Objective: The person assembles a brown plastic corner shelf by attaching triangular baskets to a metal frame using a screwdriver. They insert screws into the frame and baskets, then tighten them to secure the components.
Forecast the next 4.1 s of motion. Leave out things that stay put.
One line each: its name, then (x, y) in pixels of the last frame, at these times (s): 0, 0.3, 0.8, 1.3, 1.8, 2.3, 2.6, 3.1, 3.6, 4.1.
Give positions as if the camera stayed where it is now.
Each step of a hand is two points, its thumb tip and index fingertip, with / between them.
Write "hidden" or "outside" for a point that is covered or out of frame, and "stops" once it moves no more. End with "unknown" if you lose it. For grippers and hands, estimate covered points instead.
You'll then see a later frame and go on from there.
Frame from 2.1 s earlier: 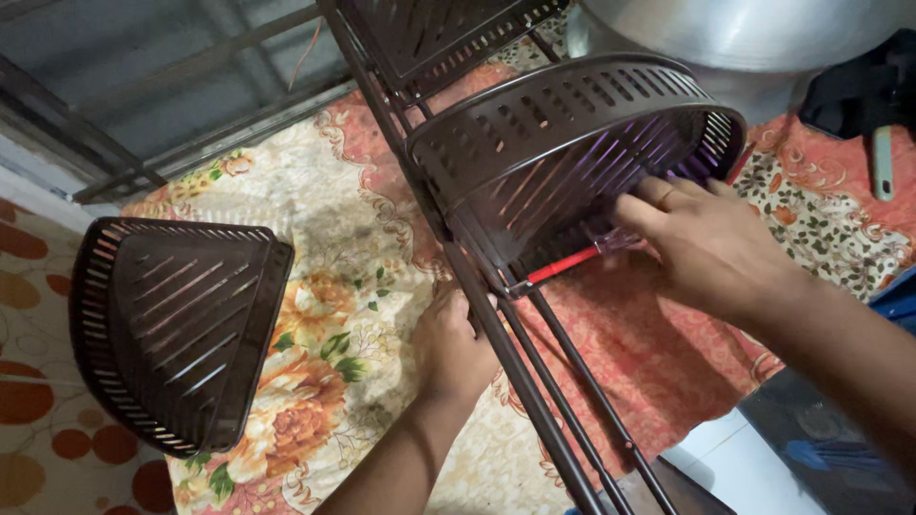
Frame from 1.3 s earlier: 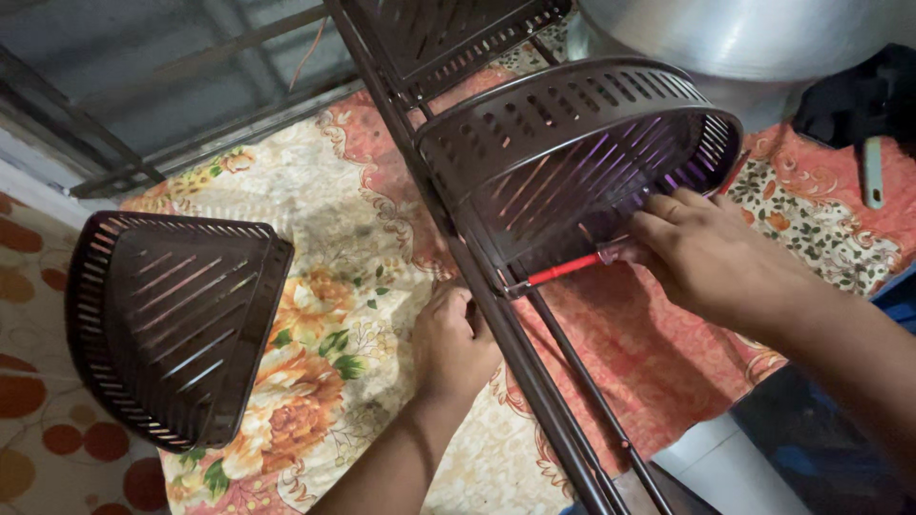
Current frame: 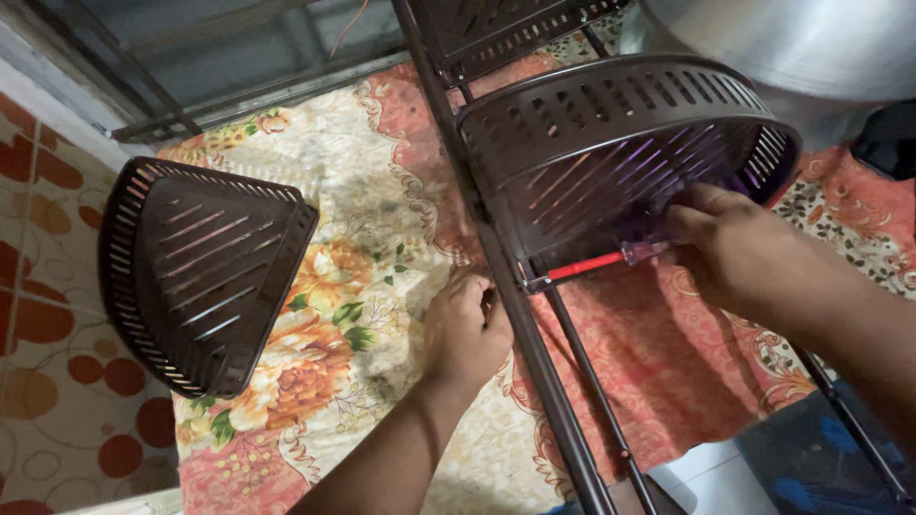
brown corner shelf frame with attached baskets: (608, 172) (607, 170) (617, 158) (620, 168) (620, 169) (619, 160) (620, 161) (622, 158) stops
right hand: (667, 257)/(664, 223) (669, 273)/(682, 223) (684, 269)/(691, 229) (700, 273)/(692, 231) (687, 256)/(675, 209) (683, 263)/(671, 226) (647, 266)/(665, 219) (636, 274)/(655, 237) (637, 273)/(650, 231) (650, 273)/(657, 230)

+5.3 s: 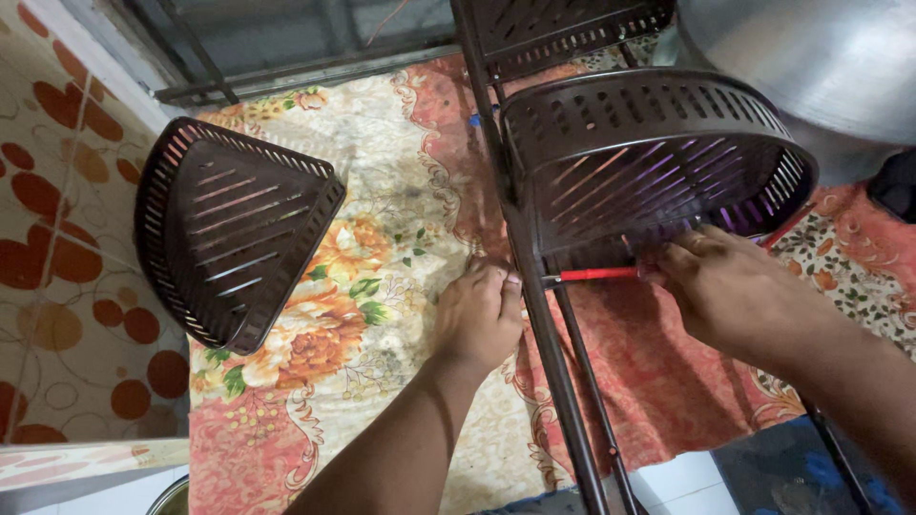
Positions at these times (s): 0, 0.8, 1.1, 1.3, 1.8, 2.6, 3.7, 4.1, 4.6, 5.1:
red screwdriver with clear handle: (640, 270) (642, 265) (642, 265) (642, 265) (642, 269) (576, 271) stops
right hand: (642, 277)/(643, 251) (673, 278)/(661, 243) (666, 267)/(654, 238) (680, 265)/(664, 248) (662, 274)/(664, 253) (546, 286)/(543, 275) (531, 276)/(533, 267) (538, 279)/(544, 267) (544, 280)/(555, 272) (542, 276)/(554, 271)

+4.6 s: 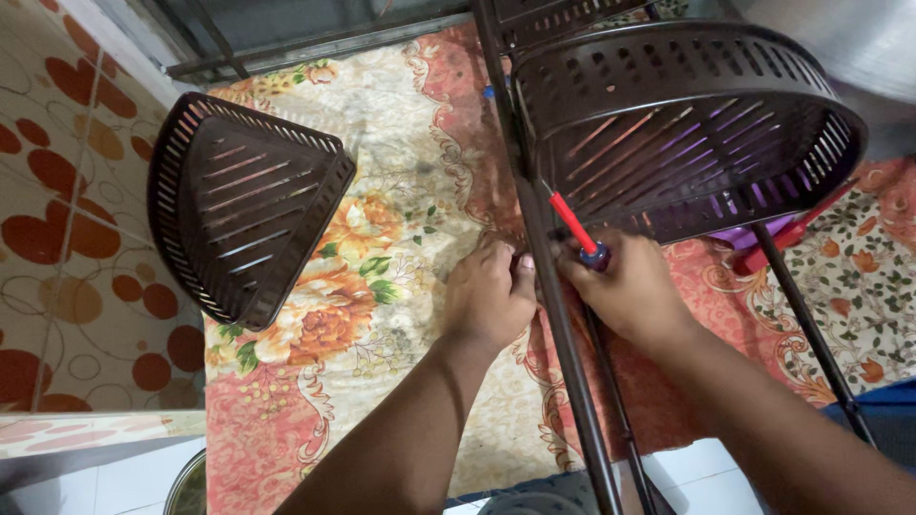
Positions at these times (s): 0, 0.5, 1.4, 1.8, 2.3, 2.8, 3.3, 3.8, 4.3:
red screwdriver with clear handle: (591, 252) (594, 246) (593, 251) (597, 250) (612, 255) (595, 259) (592, 251) (595, 250) (606, 239)
right hand: (562, 259)/(575, 251) (561, 255)/(574, 249) (557, 256)/(570, 242) (563, 261)/(556, 240) (563, 261)/(558, 245) (574, 258)/(578, 249) (568, 260)/(572, 248) (564, 257)/(570, 244) (563, 246)/(562, 232)

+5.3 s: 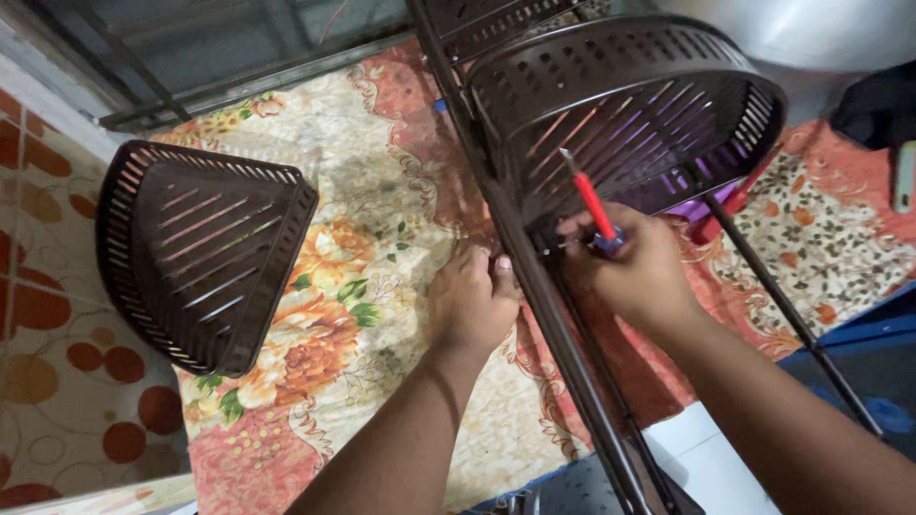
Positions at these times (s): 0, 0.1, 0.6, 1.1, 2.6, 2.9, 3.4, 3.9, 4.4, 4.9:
red screwdriver with clear handle: (608, 237) (652, 258) outside outside outside outside outside outside outside (912, 260)
brown corner shelf frame with attached baskets: (618, 136) (620, 136) (652, 139) stops
small silver screw: (561, 245) (595, 251) (841, 241) (755, 138) (842, 172) (837, 174) (807, 205) (765, 173) (775, 187) (771, 199)
left hand: (504, 261)/(491, 266) (508, 263)/(496, 266) (419, 204)/(428, 206) (694, 139)/(711, 93) (814, 191)/(820, 150) (827, 201)/(829, 155) (806, 224)/(799, 184) (764, 196)/(759, 158) (781, 204)/(774, 164) (772, 211)/(773, 172)
right hand: (573, 251)/(569, 236) (603, 261)/(602, 248) (870, 247)/(872, 230) (801, 174)/(797, 144) (867, 190)/(892, 174) (886, 171)/(854, 171) (872, 162)/(802, 237) (831, 215)/(796, 219) (831, 180)/(763, 238) (833, 191)/(768, 248)

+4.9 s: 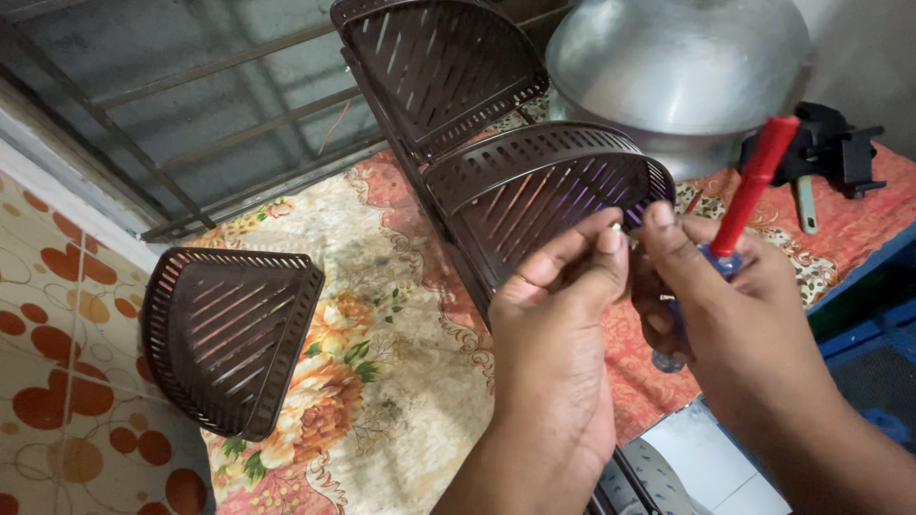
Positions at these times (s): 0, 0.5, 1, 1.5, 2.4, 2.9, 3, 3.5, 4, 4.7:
red screwdriver with clear handle: (719, 257) (718, 269) (718, 260) (711, 178) (757, 275) (629, 278) (619, 252) (566, 253) (553, 245) (535, 247)
brown corner shelf frame with attached baskets: (538, 206) (538, 206) (538, 206) (538, 206) (559, 199) (558, 196) (556, 194) (556, 191) stops
left hand: (617, 242)/(618, 217) (620, 243)/(620, 219) (628, 251)/(625, 215) (559, 292)/(404, 220) (548, 304)/(531, 295) (508, 325)/(479, 280) stops
right hand: (661, 222)/(640, 264) (660, 240)/(636, 250) (660, 238)/(650, 284) (676, 185)/(690, 195) (732, 294)/(760, 268) (652, 284)/(673, 256) (640, 257)/(664, 225) (576, 239)/(595, 207) (552, 238)/(572, 198) (537, 253)/(550, 213)

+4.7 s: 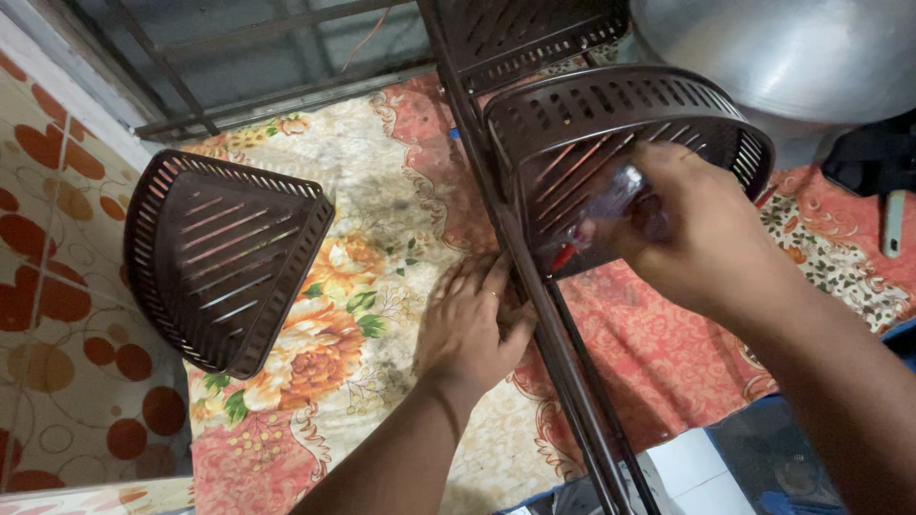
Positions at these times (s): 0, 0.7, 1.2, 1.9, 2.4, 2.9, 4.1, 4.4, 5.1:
red screwdriver with clear handle: (590, 226) (590, 225) (591, 222) (601, 224) (608, 240) (635, 225) (629, 317) (646, 321) (607, 291)
brown corner shelf frame with attached baskets: (613, 164) (611, 165) (614, 165) (620, 166) (621, 169) (634, 165) (650, 136) (652, 131) (641, 154)
left hand: (531, 307)/(503, 246) (531, 308)/(503, 249) (535, 308)/(503, 249) (536, 305)/(505, 248) (539, 306)/(506, 249) (539, 296)/(501, 257) (549, 265)/(566, 263) (554, 265)/(563, 273) (546, 282)/(555, 275)
right hand: (592, 233)/(617, 190) (594, 208)/(601, 175) (617, 207)/(599, 161) (642, 219)/(617, 163) (622, 219)/(624, 177) (653, 204)/(667, 155) (593, 336)/(602, 329) (597, 344)/(601, 334) (568, 324)/(582, 305)

